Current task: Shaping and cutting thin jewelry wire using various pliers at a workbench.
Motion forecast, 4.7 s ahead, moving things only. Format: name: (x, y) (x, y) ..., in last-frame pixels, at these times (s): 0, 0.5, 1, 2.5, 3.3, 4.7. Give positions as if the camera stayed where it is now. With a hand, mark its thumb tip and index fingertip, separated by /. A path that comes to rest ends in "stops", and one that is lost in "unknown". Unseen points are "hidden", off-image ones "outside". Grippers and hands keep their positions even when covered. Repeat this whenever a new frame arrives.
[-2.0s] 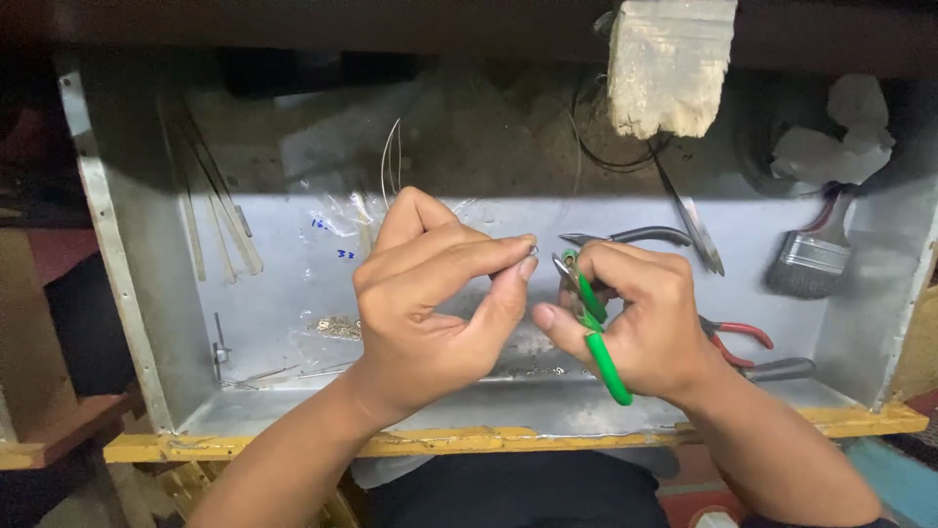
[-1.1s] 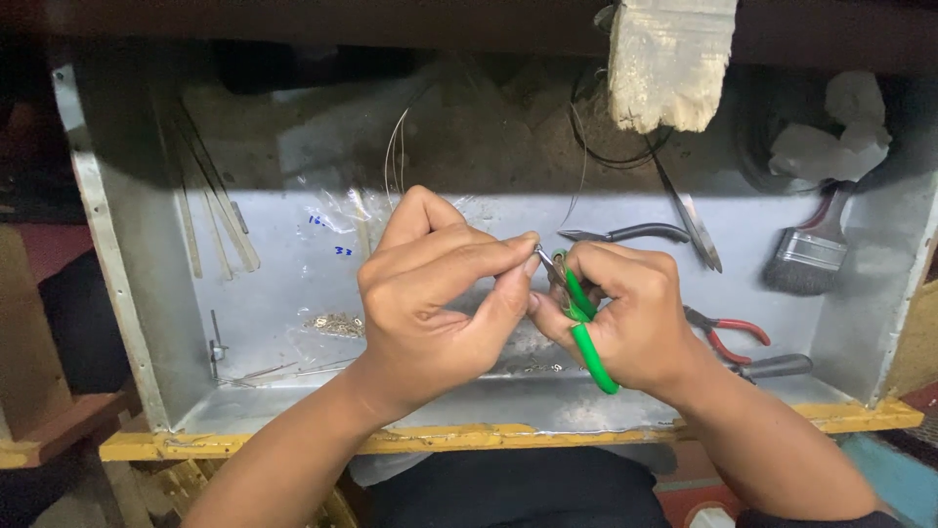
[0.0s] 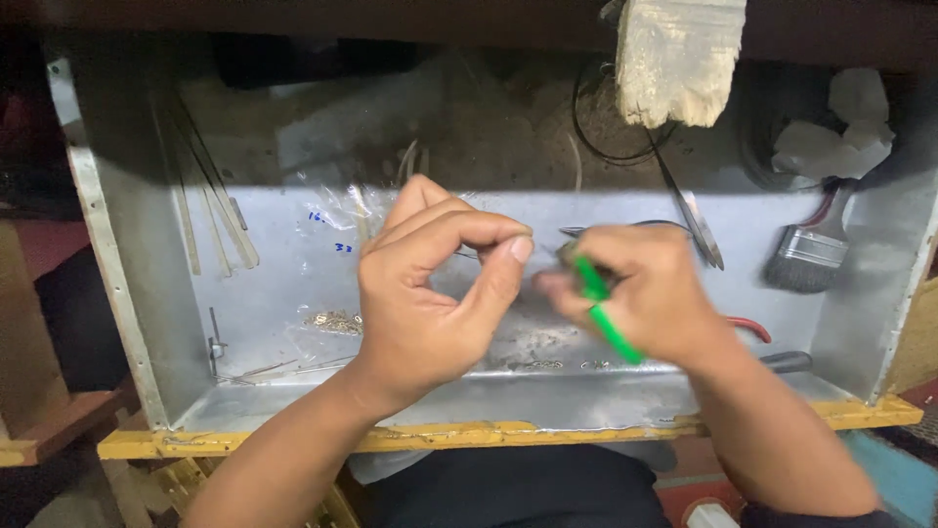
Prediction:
green-handled shears: (598, 296) (722, 185) (732, 171) stops
pliers with one red and one black handle: (616, 227) (616, 227) (638, 225) (566, 286) (566, 282) (566, 342)
coil of thin silver wire: (487, 183) (490, 198) (500, 207) (516, 162) (517, 168) (535, 177)
left hand: (518, 234)/(523, 257) (526, 244)/(533, 264) (492, 219)/(501, 227) (539, 323)/(551, 290) (539, 321)/(550, 287) (570, 370)/(576, 352)
right hand: (539, 281)/(597, 294) (735, 174)/(760, 142) (656, 223)/(627, 200) (561, 271)/(552, 258) (565, 262)/(552, 256) (566, 343)/(552, 305)

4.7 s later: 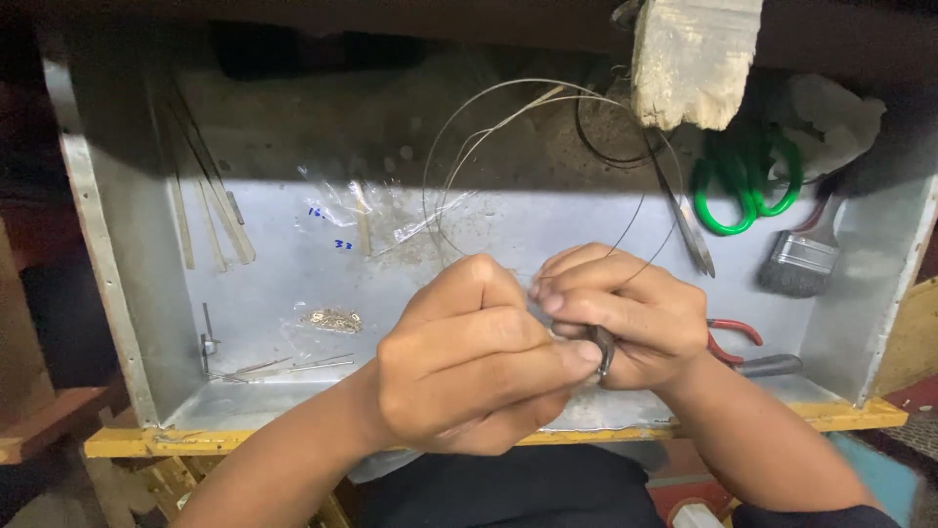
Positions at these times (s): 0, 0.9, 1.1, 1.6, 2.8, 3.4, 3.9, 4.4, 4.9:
pliers with one red and one black handle: (601, 346) (603, 329) (603, 328) (602, 354) (597, 325) (589, 325) (597, 335) (585, 348) (581, 318)
coil of thin silver wire: (545, 179) (556, 166) (556, 170) (549, 186) (557, 172) (551, 172) (550, 182) (549, 189) (560, 166)
left hand: (579, 373)/(586, 355) (579, 358)/(586, 341) (580, 361)/(585, 343) (572, 383)/(589, 356) (575, 357)/(579, 339) (572, 349)/(578, 338) (560, 374)/(581, 355) (561, 387)/(581, 355) (571, 348)/(573, 337)
right hand: (571, 345)/(557, 308) (574, 297)/(571, 278) (571, 337)/(569, 283) (582, 351)/(565, 330) (568, 323)/(564, 280) (565, 338)/(558, 278) (569, 326)/(554, 313) (575, 344)/(549, 323) (561, 295)/(553, 282)

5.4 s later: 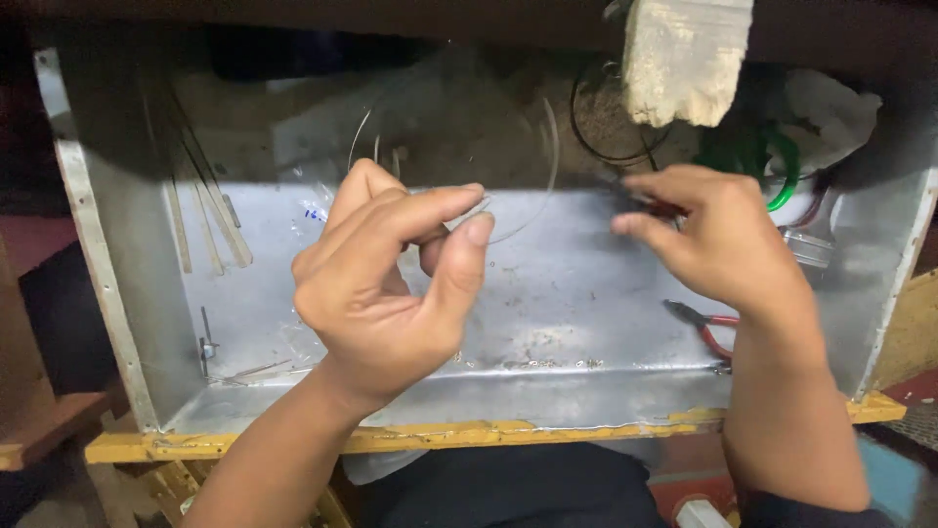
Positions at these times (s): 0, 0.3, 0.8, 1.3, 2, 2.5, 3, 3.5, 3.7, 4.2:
green-handled shears: (750, 164) (723, 184) (772, 202) (609, 365) (623, 375) (619, 373) (615, 370) (607, 361) (609, 360) (618, 313)
pliers with one red and one black handle: (645, 197) (615, 238) stops
coil of thin silver wire: (457, 154) (466, 147) (492, 156) (533, 188) (559, 211) (561, 216) (566, 220) (561, 228) (564, 229) (533, 191)
left hand: (480, 216)/(476, 203) (517, 251)/(518, 241) (545, 312)/(542, 298) (553, 345)/(549, 336) (565, 353)/(567, 347) (562, 358)/(568, 345) (560, 359)/(569, 344) (566, 347)/(572, 355) (568, 343)/(573, 359) (563, 299)/(547, 309)
right hand: (616, 224)/(626, 186) (729, 193)/(758, 165) (744, 207)/(771, 182) (556, 400)/(596, 349) (553, 400)/(593, 356) (547, 394)/(591, 359) (542, 380)/(596, 355) (557, 357)/(603, 346) (554, 348)/(613, 340) (550, 310)/(616, 302)

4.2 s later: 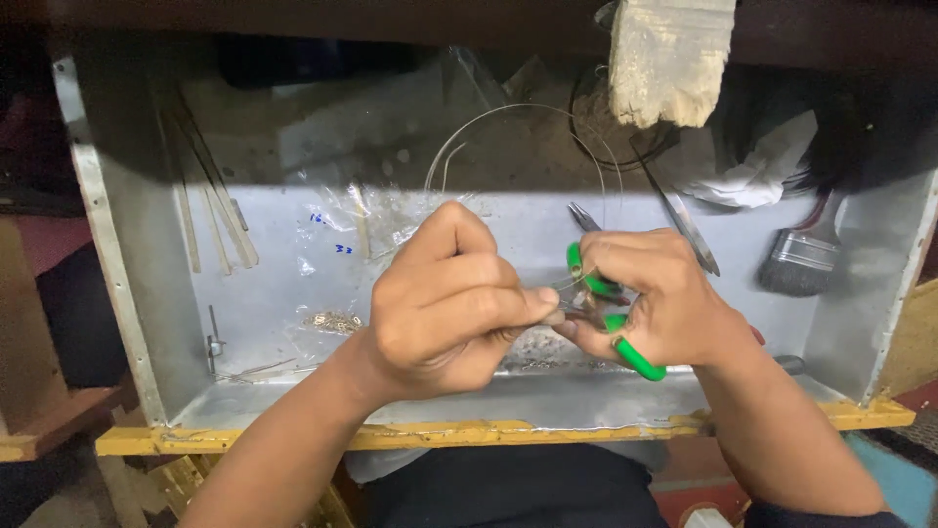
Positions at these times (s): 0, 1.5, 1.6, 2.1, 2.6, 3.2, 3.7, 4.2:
green-handled shears: (608, 311) (727, 176) stops
pliers with one red and one black handle: (589, 223) (614, 282) (602, 295) (565, 297) (569, 294) (570, 295) (572, 299) (590, 343)
coil of thin silver wire: (525, 191) (460, 150) (462, 164) (487, 177) (500, 178) (503, 180) (508, 183) (515, 193)
left hand: (554, 297)/(538, 307) (519, 295)/(518, 267) (521, 293)/(522, 266) (531, 316)/(537, 282) (540, 324)/(547, 291) (543, 318)/(549, 298) (540, 327)/(550, 302) (544, 342)/(571, 328)
right hand: (548, 310)/(613, 302) (615, 281)/(579, 241) (648, 337)/(561, 271) (556, 278)/(539, 270) (548, 284)/(544, 264) (544, 291)/(542, 271) (539, 309)/(540, 276) (559, 323)/(549, 329)

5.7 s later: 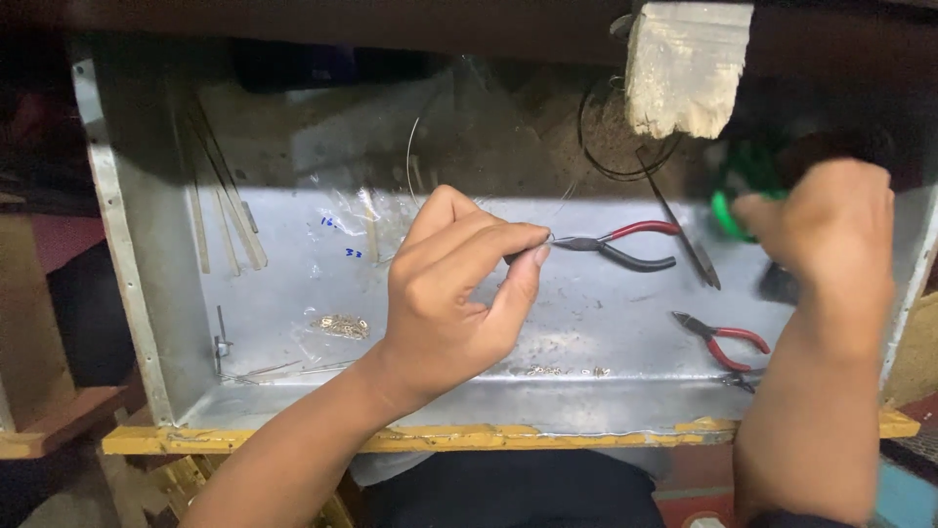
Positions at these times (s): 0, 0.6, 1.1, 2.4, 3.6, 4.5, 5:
green-handled shears: (740, 188) (755, 211) (749, 277) (581, 323) (735, 202) (737, 189) (737, 189)
pliers with one red and one black handle: (613, 245) (613, 245) (613, 245) (613, 245) (613, 245) (702, 200) (550, 343)
coil of thin silver wire: (495, 154) (478, 156) (480, 157) (499, 175) (491, 225) (532, 224) (502, 208)
left hand: (537, 245)/(543, 242) (534, 244)/(541, 246) (533, 237)/(539, 238) (531, 257)/(536, 258) (532, 269)/(545, 282) (512, 214)/(517, 200) (476, 193)/(483, 187)
right hand: (735, 204)/(807, 215) (721, 210)/(790, 228) (678, 291)/(705, 254) (540, 298)/(598, 318) (734, 196)/(769, 225) (709, 189)/(693, 195) (568, 360)/(524, 360)

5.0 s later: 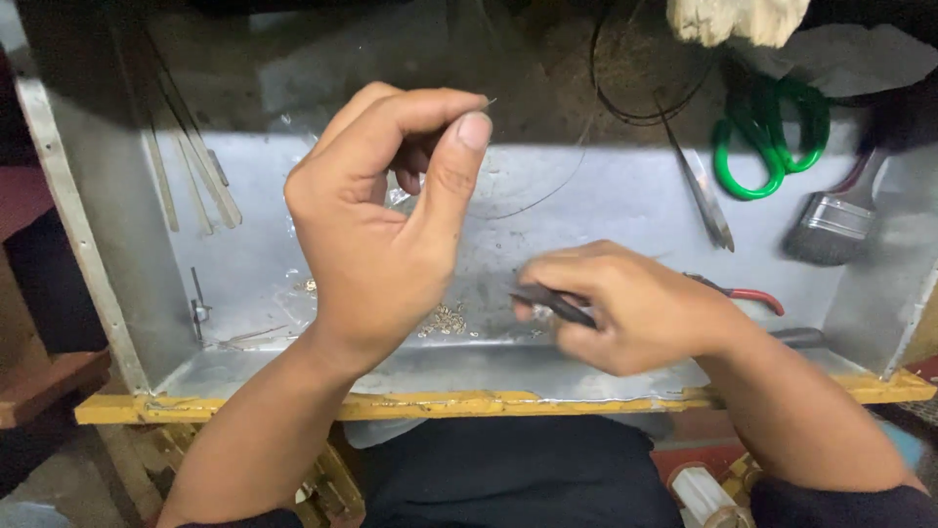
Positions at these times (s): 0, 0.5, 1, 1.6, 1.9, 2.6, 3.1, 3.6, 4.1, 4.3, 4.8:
pliers with one red and one black handle: (557, 304) (511, 345) (690, 321) (608, 245) (602, 257) (608, 272) (610, 268) (610, 266) (610, 268) (616, 280) (632, 320)
coil of thin silver wire: (506, 139) (498, 151) (535, 158) (525, 123) (536, 131) (548, 134) (551, 126) (558, 130) (554, 126) (560, 141) (564, 152)
left hand: (474, 120)/(483, 113) (472, 119)/(481, 117) (512, 157)/(521, 148) (572, 243)/(570, 223) (570, 267)/(576, 240) (568, 287)/(581, 255) (571, 290)/(582, 257) (574, 290)/(586, 260) (576, 298)/(585, 264) (588, 293)/(598, 269) (596, 346)/(624, 304)
right hand: (575, 323)/(527, 322) (576, 331)/(544, 352) (630, 356)/(581, 294) (599, 230)/(568, 216) (599, 238)/(557, 224) (580, 256)/(555, 227) (576, 250)/(559, 223) (574, 260)/(557, 223) (567, 262)/(562, 228) (578, 275)/(566, 248) (595, 307)/(572, 317)

